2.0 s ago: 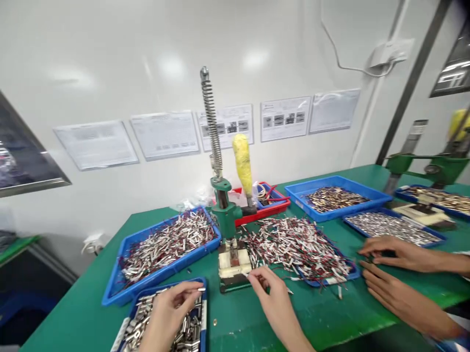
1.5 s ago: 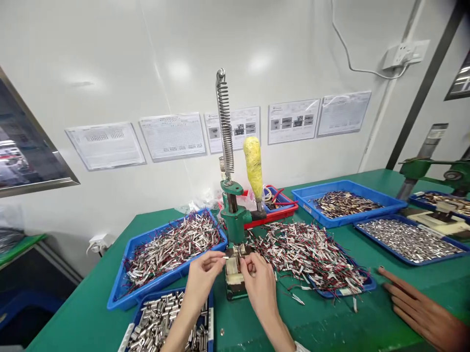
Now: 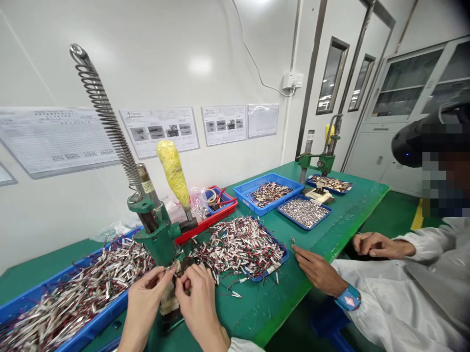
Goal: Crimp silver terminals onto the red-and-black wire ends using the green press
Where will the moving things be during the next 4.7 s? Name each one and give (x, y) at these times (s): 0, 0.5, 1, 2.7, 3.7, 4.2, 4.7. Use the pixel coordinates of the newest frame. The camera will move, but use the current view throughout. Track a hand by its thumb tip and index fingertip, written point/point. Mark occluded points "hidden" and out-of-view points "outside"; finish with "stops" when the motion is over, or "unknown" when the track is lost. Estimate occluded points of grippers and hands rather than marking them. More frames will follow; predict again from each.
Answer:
yellow-wrapped press lever: (173, 172) (173, 172) (187, 194) (176, 174) stops
red-and-black wire with white end: (178, 271) (172, 281) (172, 281) (198, 334) outside outside (169, 288)
silver cylindrical terminal: (175, 265) (172, 274) (172, 274) (195, 314) (183, 342) (174, 350) (165, 282)
red-and-black wire with white end: hidden hidden hidden (230, 303) hidden hidden (219, 303)
left hand: (178, 268)/(170, 278) (170, 279)/(165, 264) (160, 285)/(162, 273) (193, 307)/(210, 292) (183, 335)/(206, 309) (177, 347)/(203, 319) (164, 277)/(168, 276)
right hand: (184, 281)/(182, 288) (209, 202)/(203, 209) (209, 191)/(178, 202) (228, 306)/(225, 304) unknown

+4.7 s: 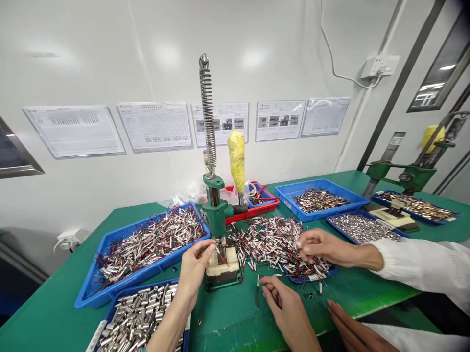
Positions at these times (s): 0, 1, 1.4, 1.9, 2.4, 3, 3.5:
red-and-black wire with white end: (220, 253) (180, 302) (180, 310) (167, 312) (168, 316) stops
silver cylindrical terminal: (217, 247) (179, 293) (179, 302) (167, 305) stops
left hand: (217, 243)/(216, 244) (182, 282)/(184, 281) (183, 295)/(185, 292) (171, 298)/(172, 297) (170, 300)/(173, 300) stops
right hand: (306, 249)/(304, 246) (215, 257)/(225, 264) (283, 247)/(284, 251) unknown

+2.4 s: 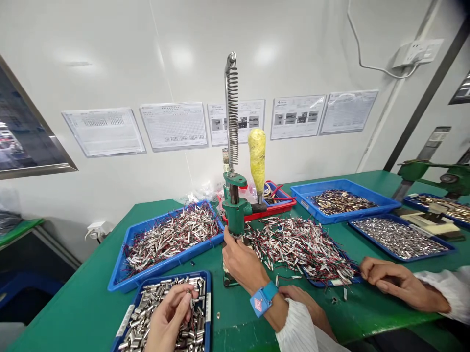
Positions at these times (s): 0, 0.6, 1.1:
right hand: (238, 236)/(229, 235) (239, 244)/(232, 241) (285, 298)/(278, 300)

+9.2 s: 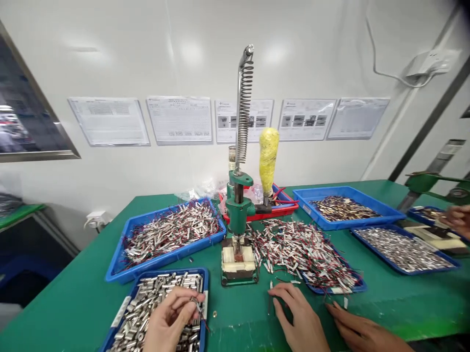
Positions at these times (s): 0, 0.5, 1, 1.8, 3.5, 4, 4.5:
red-and-black wire with white end: (201, 312) (179, 309) (186, 307) (196, 334) outside outside hidden
silver cylindrical terminal: (197, 304) (178, 301) (182, 300) (192, 324) (197, 351) (204, 351) hidden
left hand: (197, 299)/(197, 299) (183, 292)/(182, 292) (187, 297)/(187, 297) (193, 312)/(193, 316) (199, 344)/outside (202, 351)/outside (191, 272)/(190, 273)

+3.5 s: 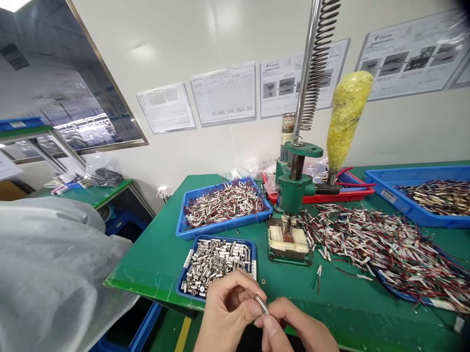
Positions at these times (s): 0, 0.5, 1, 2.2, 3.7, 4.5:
red-and-black wire with white end: (319, 272) (319, 272) (319, 272) (314, 272) (290, 221) hidden
silver cylindrical terminal: hidden hidden hidden hidden (277, 219) (290, 216)
left hand: (263, 299)/(260, 307) (266, 305)/(265, 307) (247, 238)/(244, 239) unknown

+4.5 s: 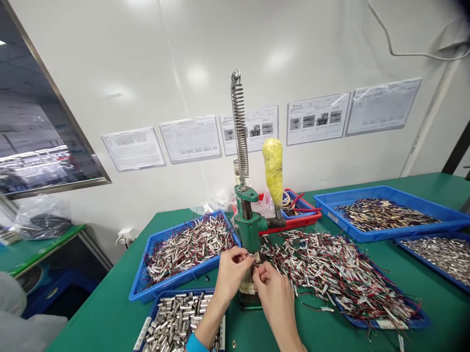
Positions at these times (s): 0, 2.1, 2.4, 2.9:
yellow-wrapped press lever: (273, 170) hidden (303, 191) (273, 169)
left hand: (255, 256)/(248, 265) (243, 277)/(244, 272) (243, 267)/(244, 264) (258, 257)/(253, 269)

